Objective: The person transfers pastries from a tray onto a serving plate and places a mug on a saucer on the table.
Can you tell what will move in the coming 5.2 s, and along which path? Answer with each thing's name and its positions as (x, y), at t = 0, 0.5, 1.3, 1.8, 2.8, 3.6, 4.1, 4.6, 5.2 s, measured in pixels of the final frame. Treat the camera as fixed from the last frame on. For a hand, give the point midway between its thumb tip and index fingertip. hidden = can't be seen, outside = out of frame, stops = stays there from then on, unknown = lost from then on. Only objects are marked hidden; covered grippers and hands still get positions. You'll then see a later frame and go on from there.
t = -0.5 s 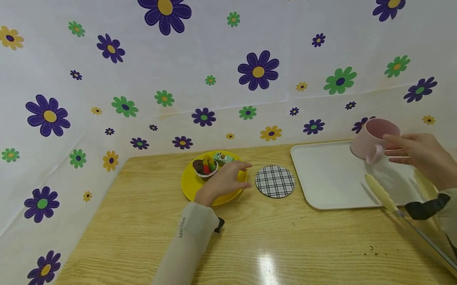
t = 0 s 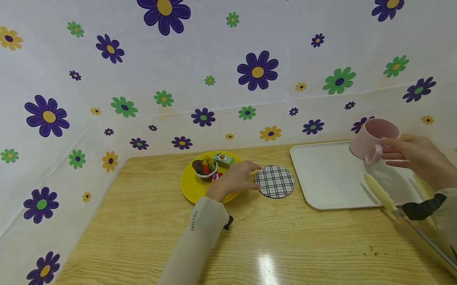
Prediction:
pink mug: (374, 139) (374, 139) (374, 139) (373, 140) (367, 140) (361, 133) (354, 132) (347, 133) (341, 136)
right hand: (375, 143) (371, 144) (366, 149) (372, 149) (379, 137) (376, 132) (369, 134) (364, 136) (358, 138)

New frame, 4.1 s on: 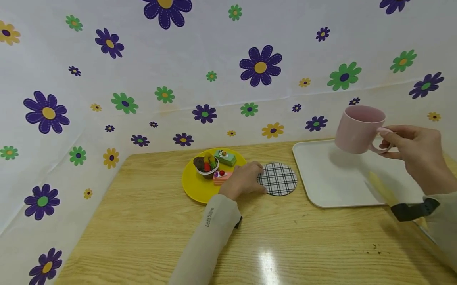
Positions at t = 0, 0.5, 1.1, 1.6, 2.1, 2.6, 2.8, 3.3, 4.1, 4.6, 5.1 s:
pink mug: (359, 129) (352, 130) (345, 133) (332, 136) (320, 139) (307, 145) (303, 146) (299, 148) (291, 154) (284, 161) (279, 165)
right hand: (374, 131) (369, 133) (363, 136) (351, 139) (338, 143) (324, 146) (319, 147) (315, 149) (308, 155) (301, 160) (295, 164)

